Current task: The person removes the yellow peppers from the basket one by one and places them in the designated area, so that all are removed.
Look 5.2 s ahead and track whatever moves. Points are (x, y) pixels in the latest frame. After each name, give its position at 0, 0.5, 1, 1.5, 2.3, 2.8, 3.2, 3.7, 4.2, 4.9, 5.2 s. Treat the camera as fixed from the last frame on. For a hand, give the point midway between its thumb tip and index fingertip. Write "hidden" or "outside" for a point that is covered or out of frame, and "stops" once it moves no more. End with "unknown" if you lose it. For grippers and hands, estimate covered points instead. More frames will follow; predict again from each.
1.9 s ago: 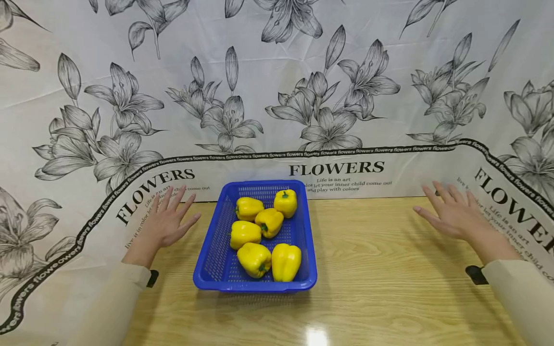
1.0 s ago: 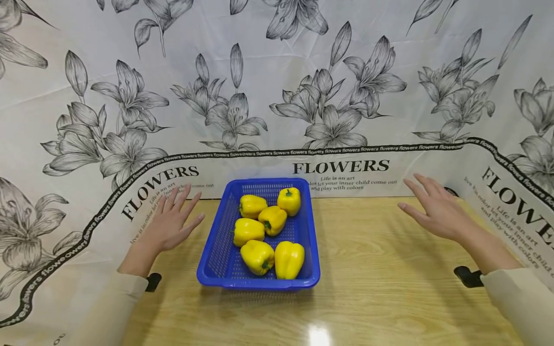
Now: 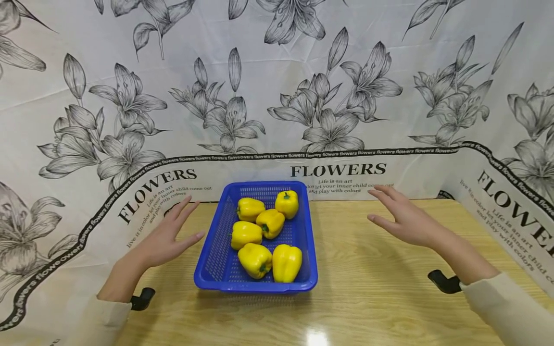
yellow bell pepper: (287, 262) (287, 262) (287, 262) (287, 262) (287, 262) (282, 261) (276, 255) (272, 252) (273, 244) (276, 229) (289, 222)
left hand: (210, 217) (210, 224) (214, 231) unknown
right hand: (375, 202) (354, 208) (332, 218) (318, 225) (296, 247) (297, 251) (287, 244) (277, 247) (277, 238) (286, 222) (298, 217)

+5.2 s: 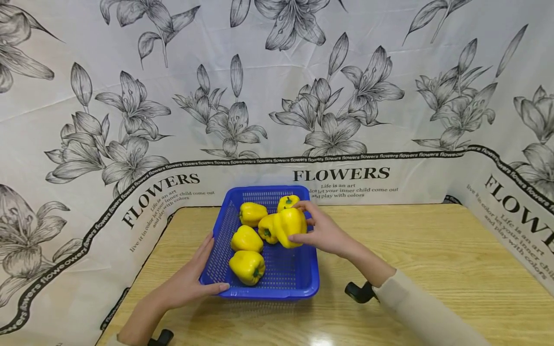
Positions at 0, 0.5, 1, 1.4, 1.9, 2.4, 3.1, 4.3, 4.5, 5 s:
yellow bell pepper: (290, 227) (305, 220) (317, 214) (328, 212) (336, 213) stops
right hand: (299, 222) (315, 215) (329, 209) (340, 207) (347, 207) (345, 207) (345, 207) (356, 207) (353, 209) (343, 212)

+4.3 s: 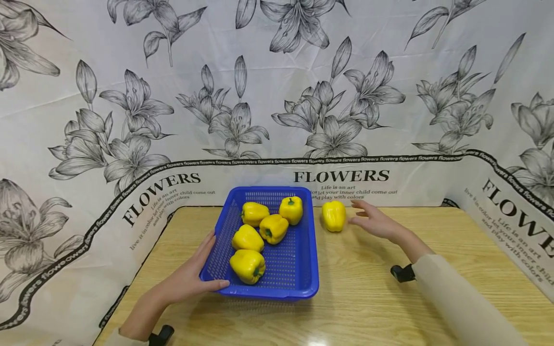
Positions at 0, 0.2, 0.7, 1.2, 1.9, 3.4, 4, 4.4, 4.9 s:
right hand: (356, 208) (354, 210) (343, 213) (324, 215) (304, 219) (280, 232) (285, 230) (285, 234) (280, 231)

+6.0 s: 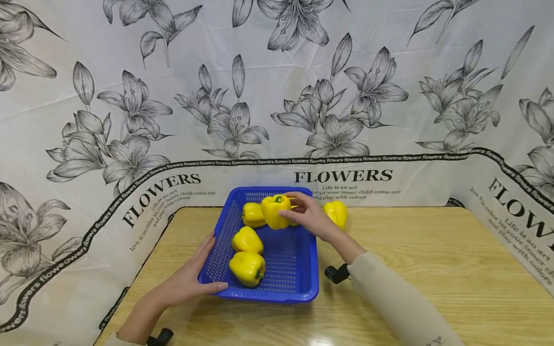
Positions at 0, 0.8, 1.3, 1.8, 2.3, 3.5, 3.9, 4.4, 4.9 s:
yellow bell pepper: (277, 211) (305, 206) (330, 208) (350, 213) (361, 215) stops
right hand: (290, 203) (318, 198) (343, 200) (361, 203) (373, 205) stops

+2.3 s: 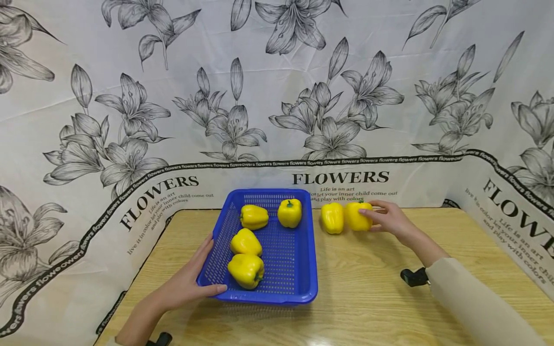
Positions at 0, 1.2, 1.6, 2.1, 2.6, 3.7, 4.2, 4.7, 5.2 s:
right hand: (370, 206) (373, 207) (375, 211) (371, 207) (372, 209) (356, 211) (331, 218) (290, 228) (266, 241)

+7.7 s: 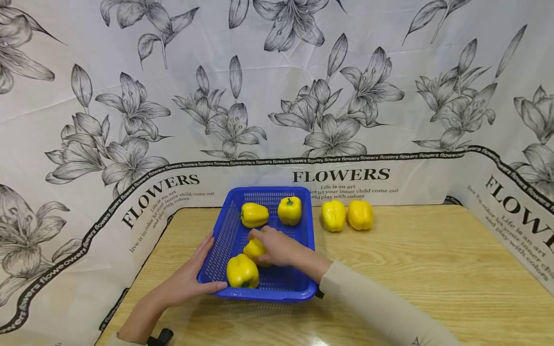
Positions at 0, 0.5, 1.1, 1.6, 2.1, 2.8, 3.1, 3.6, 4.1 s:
yellow bell pepper: (256, 249) (255, 233) (261, 230) (273, 232) (287, 229) (319, 218) (334, 212) (359, 202) (376, 202)
right hand: (261, 249) (264, 226) (269, 225) (283, 224) (298, 219) (330, 210) (345, 204) (371, 193) (387, 191)

